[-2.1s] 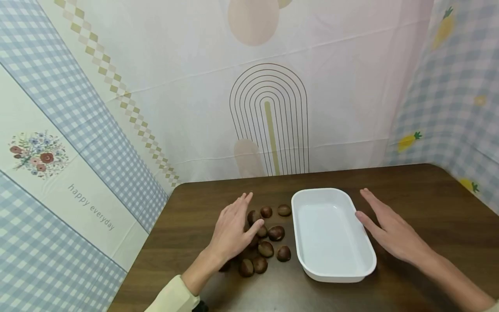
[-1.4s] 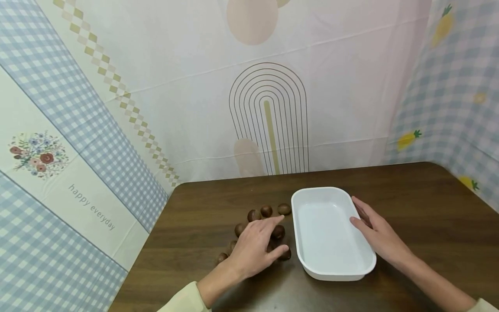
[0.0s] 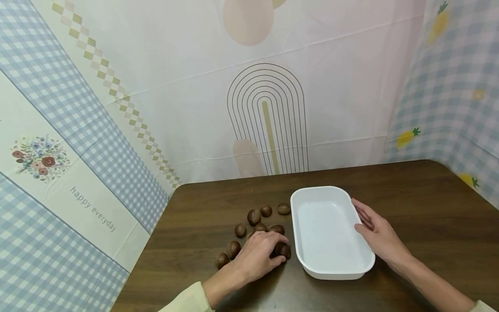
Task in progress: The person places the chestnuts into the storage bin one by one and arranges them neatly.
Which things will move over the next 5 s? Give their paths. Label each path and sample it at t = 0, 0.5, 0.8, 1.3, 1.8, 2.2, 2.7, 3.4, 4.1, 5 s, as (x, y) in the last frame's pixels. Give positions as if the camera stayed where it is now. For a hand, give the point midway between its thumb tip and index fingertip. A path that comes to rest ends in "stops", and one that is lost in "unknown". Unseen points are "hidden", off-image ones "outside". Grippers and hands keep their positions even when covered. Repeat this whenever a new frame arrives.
brown chestnut: (284, 250) (279, 236) (279, 224) (303, 216) (334, 233) (344, 249) (350, 258) (354, 262) stops
left hand: (288, 249) (284, 234) (284, 221) (308, 215) (338, 231) (349, 248) (356, 259) (357, 248) (295, 203) (282, 226)

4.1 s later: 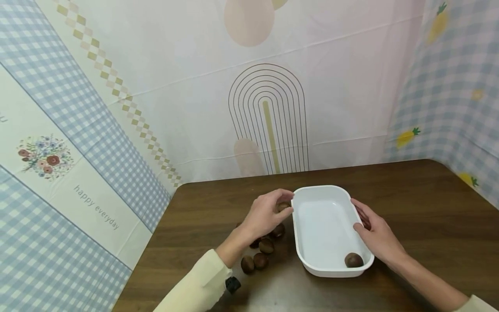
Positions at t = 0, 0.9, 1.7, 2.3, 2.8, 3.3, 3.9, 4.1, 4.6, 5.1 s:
dark brown chestnut: (278, 231) (278, 231) (277, 228) (275, 218) (283, 203) (306, 207) (327, 220) (331, 225) (341, 236) (347, 242)
left hand: (295, 202) (282, 225) (283, 226) (281, 214) (290, 201) (312, 206) (333, 219) (337, 224) (347, 236) (353, 240)

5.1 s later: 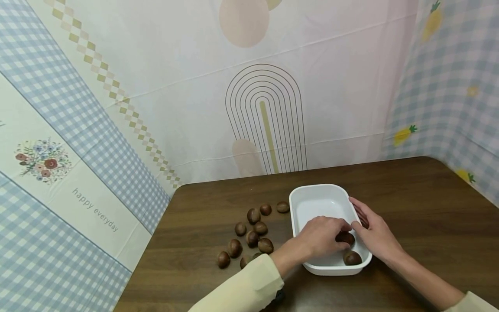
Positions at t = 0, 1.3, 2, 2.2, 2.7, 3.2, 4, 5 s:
left hand: (351, 237) (345, 224) (300, 200) (285, 197) (262, 200) (256, 206) (258, 212) (258, 204)

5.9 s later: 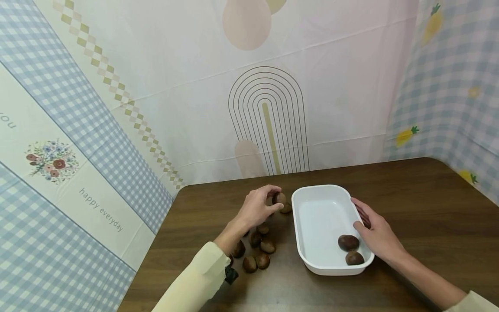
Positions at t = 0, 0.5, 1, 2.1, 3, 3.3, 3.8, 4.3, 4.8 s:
brown chestnut: (279, 198) (295, 203) (313, 208) (341, 224) (346, 227) stops
left hand: (283, 197) (300, 201) (318, 206) (348, 223) (350, 223) (350, 222) (330, 205) (300, 191) (290, 197)

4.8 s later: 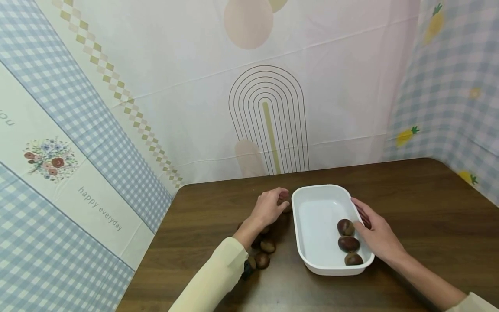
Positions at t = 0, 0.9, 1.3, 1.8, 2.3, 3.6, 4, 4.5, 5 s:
brown chestnut: (286, 207) (285, 207) (284, 206) (282, 201) (283, 196) (319, 201) (330, 206) (337, 212) (340, 216)
left hand: (290, 197) (289, 203) (288, 202) (285, 197) (288, 192) (323, 197) (334, 202) (340, 208) (342, 208)

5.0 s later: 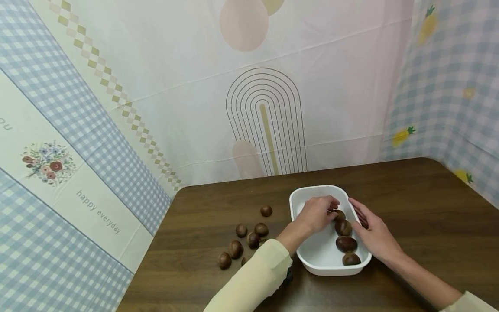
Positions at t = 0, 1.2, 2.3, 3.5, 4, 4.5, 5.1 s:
reddish-brown chestnut: (266, 211) (266, 211) (266, 211) (266, 209) (266, 205) (275, 195) (298, 193)
left hand: (339, 208) (301, 187) (270, 200) (271, 207) (270, 202) (278, 192) (302, 192)

